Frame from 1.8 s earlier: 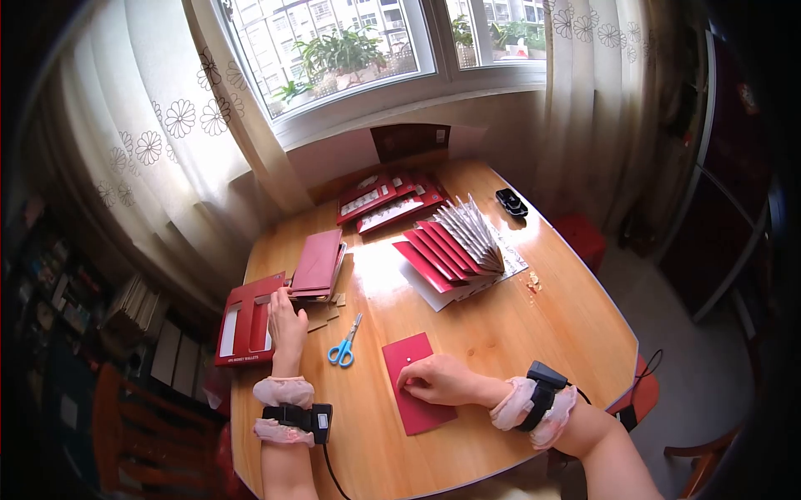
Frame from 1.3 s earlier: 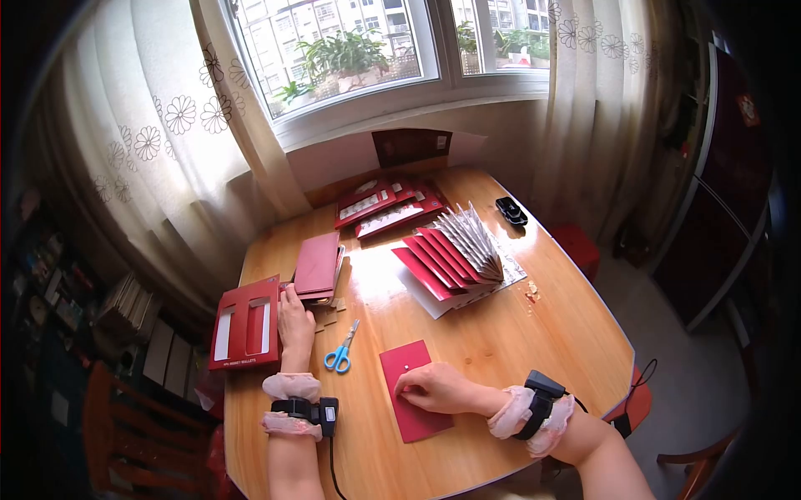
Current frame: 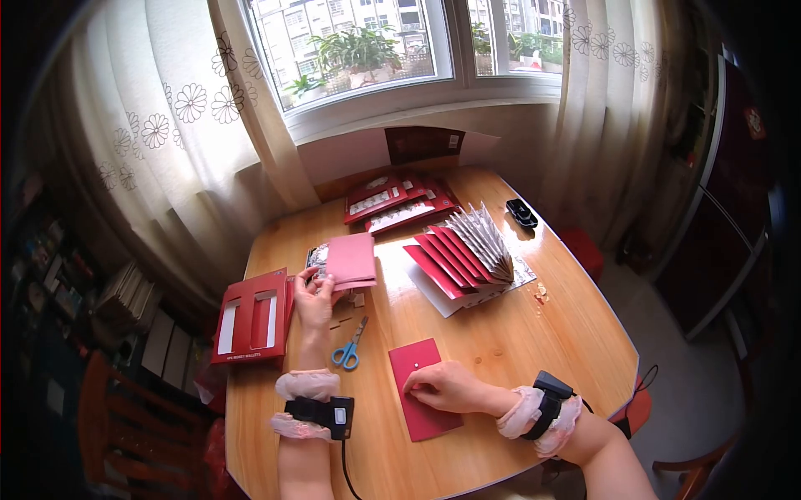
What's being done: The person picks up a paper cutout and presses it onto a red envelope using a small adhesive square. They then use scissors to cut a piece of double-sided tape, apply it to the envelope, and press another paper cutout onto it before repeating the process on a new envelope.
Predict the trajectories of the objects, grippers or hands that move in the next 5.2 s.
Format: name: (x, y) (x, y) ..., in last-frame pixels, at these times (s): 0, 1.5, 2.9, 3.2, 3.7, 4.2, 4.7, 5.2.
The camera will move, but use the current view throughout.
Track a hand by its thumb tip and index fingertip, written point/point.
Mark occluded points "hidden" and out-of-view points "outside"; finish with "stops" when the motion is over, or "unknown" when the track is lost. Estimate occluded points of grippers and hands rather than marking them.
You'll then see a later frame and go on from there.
stack of pink envelopes: (349, 261) (396, 287) stops
left hand: (330, 275)/(317, 267) (341, 283)/(312, 267) (386, 370)/(393, 364) (387, 368)/(395, 362) (389, 368)/(402, 366) (386, 372)/(403, 361) (389, 377)/(412, 357) (395, 372)/(412, 355)
right hand: (414, 391)/(408, 389) (415, 393)/(411, 391) (417, 359)/(411, 348) (419, 365)/(414, 365) (414, 379)/(409, 342) (410, 394)/(401, 344) (410, 408)/(391, 353) (411, 402)/(395, 352)

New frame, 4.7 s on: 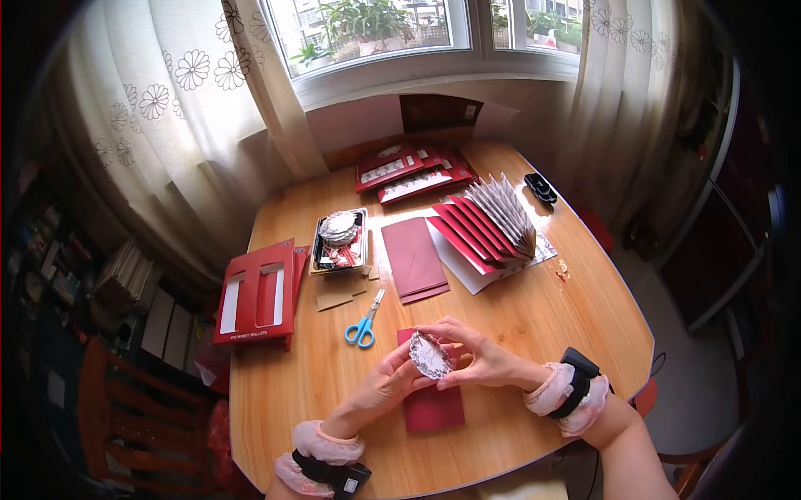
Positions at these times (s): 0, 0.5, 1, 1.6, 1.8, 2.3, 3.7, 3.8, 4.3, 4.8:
red folded card envelope: (429, 384) (429, 384) (429, 384) (429, 384) (429, 384) (429, 384) (441, 365) stops
round floral paper cutout: (431, 355) (430, 353) (431, 356) (437, 339) (435, 341) (429, 357) (434, 351) stops
round floral paper cutout: hidden hidden (418, 358) (402, 358) (397, 356) (402, 373) stops
left hand: (415, 357)/(435, 335) (419, 352)/(435, 333) (414, 360)/(434, 336) (377, 354)/(414, 324) (376, 343)/(391, 312) (398, 367)/(402, 349) (421, 375)/(421, 334) (421, 374)/(425, 337) stops
right hand: (435, 391)/(415, 330) (436, 384)/(418, 329) (439, 386)/(420, 331) (439, 371)/(428, 320) (436, 373)/(426, 321) (433, 386)/(421, 336) (439, 373)/(434, 329) stops

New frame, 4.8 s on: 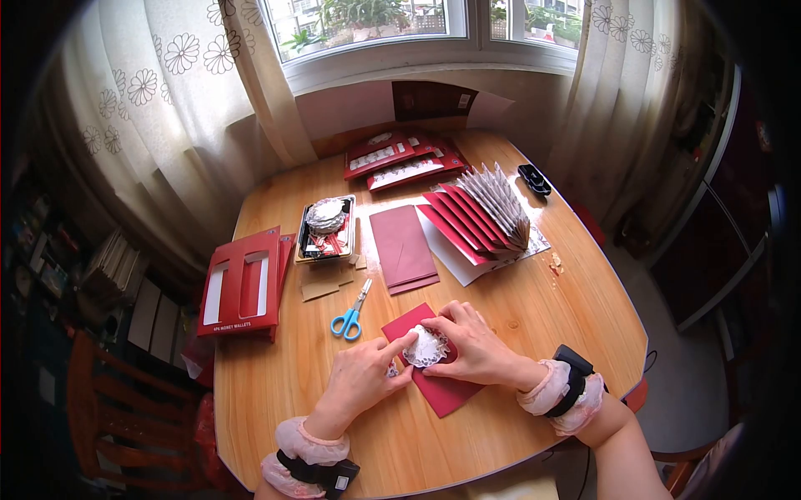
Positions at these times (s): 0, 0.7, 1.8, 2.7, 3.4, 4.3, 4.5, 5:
round floral paper cutout: (392, 369) (392, 369) (392, 369) (392, 369) (392, 369) (392, 344) (376, 349) (368, 351)
left hand: (408, 369)/(414, 334) (406, 370)/(414, 333) (405, 367)/(407, 332) (406, 369)/(405, 330) (400, 365)/(403, 329) (381, 343)/(380, 316) (361, 329)/(366, 313) (351, 322)/(356, 312)
right hand: (428, 370)/(427, 325) (428, 371)/(426, 323) (427, 365)/(419, 337) (430, 365)/(421, 331) (429, 360)/(421, 329) (441, 325)/(451, 317) (442, 322)/(456, 320) (440, 338)/(450, 340)

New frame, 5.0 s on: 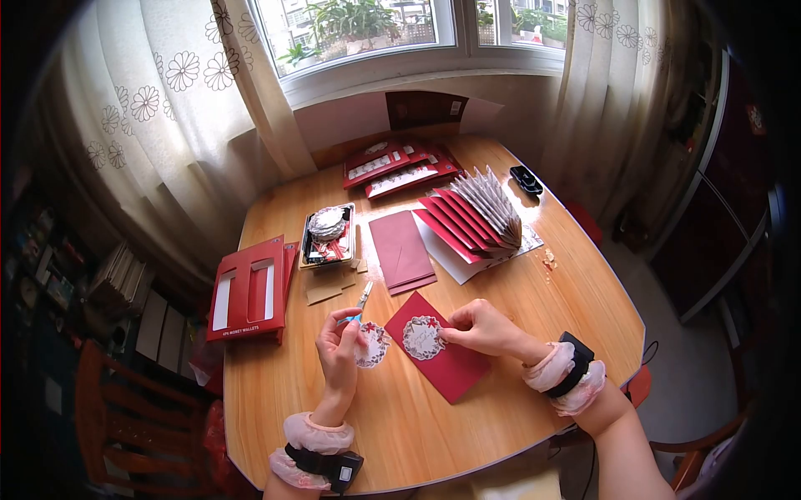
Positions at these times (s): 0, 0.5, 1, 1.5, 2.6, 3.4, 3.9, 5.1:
blue-handled scissors: (358, 307) (358, 307) (358, 307) (358, 307) (358, 307) (358, 307) (360, 326) (396, 347)
red folded card envelope: (437, 347) (429, 298) (397, 294) (402, 262) (383, 231) stops
round floral paper cutout: (424, 336) (426, 282) (390, 276) (397, 250) (378, 219) stops
round floral paper cutout: (369, 345) (393, 380) (393, 380) (405, 360) (408, 334) (415, 347) stops
left hand: (353, 321)/(358, 311) (414, 353)/(420, 349) (402, 336)/(404, 351) (412, 348)/(414, 336) (407, 354)/(416, 335) (371, 334)/(368, 319) (363, 333)/(345, 324) (406, 347)/(409, 329)
right hand: (438, 333)/(448, 336) (450, 299)/(441, 306) (428, 331)/(435, 316) (432, 280)/(441, 277) (422, 343)/(421, 330) (423, 370)/(428, 345) (424, 342)/(434, 336) (427, 332)/(427, 326)

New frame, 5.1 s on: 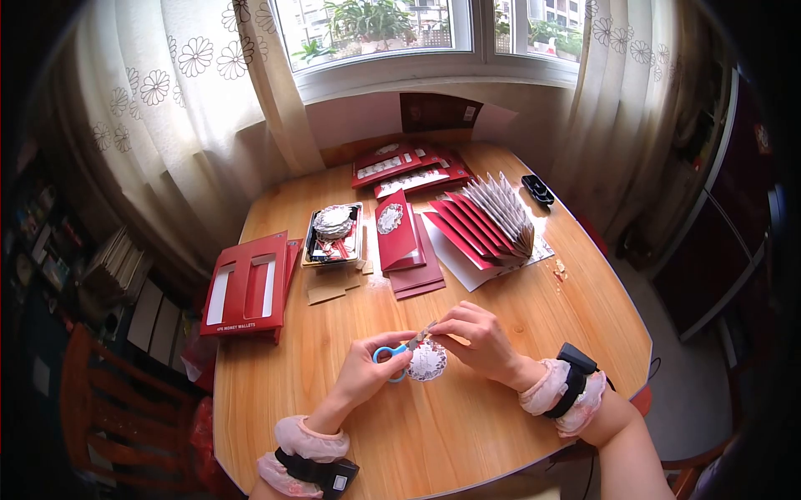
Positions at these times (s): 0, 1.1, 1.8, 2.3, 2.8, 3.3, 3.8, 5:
blue-handled scissors: (403, 352) (403, 354) (397, 344) (364, 329) stops
round floral paper cutout: (427, 360) (427, 360) (427, 360) (427, 360) (430, 364) (404, 365) (373, 366) hidden
red folded card envelope: (452, 242) (452, 242) (452, 242) (454, 242) (459, 274) (467, 283) (471, 301) (461, 360)
left hand: (412, 354)/(415, 335) (413, 360)/(419, 341) (402, 349)/(409, 335) (364, 331)/(354, 317) (436, 383)/(446, 350) (414, 376)/(416, 366) (391, 352)/(395, 347) (422, 373)/(431, 339)
right hand: (436, 339)/(436, 332) (434, 344)/(437, 337) (438, 335)/(438, 329) (480, 294)/(479, 275) (466, 326)/(467, 314) (469, 320)/(453, 300) (487, 323)/(492, 329) (465, 353)/(456, 355)

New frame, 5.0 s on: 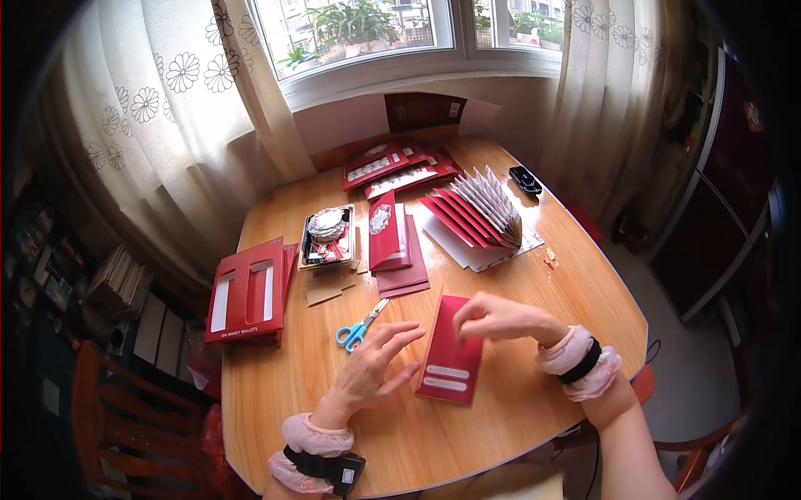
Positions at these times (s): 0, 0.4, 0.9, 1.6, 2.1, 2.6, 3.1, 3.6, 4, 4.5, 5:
blue-handled scissors: (360, 327) (360, 327) (360, 327) (363, 324) (361, 325) (359, 325) (371, 330) (404, 341) (407, 347) stops
left hand: (417, 365)/(423, 331) (421, 368)/(430, 332) (434, 386)/(447, 352) (360, 327)/(350, 320) (359, 331)/(347, 325) (361, 330)/(344, 316) (377, 325)/(369, 317) (404, 336)/(400, 323) (410, 342)/(404, 324) (414, 348)/(406, 324) (408, 340)/(400, 324)
right hand: (458, 344)/(450, 346) (441, 355)/(425, 333) (471, 280)/(466, 275) (436, 335)/(432, 327) (436, 333)/(432, 326) (437, 333)/(433, 325) (436, 333)/(432, 326) (433, 340)/(428, 333) (431, 330)/(429, 325) (431, 329)/(429, 325) (433, 329)/(435, 328)

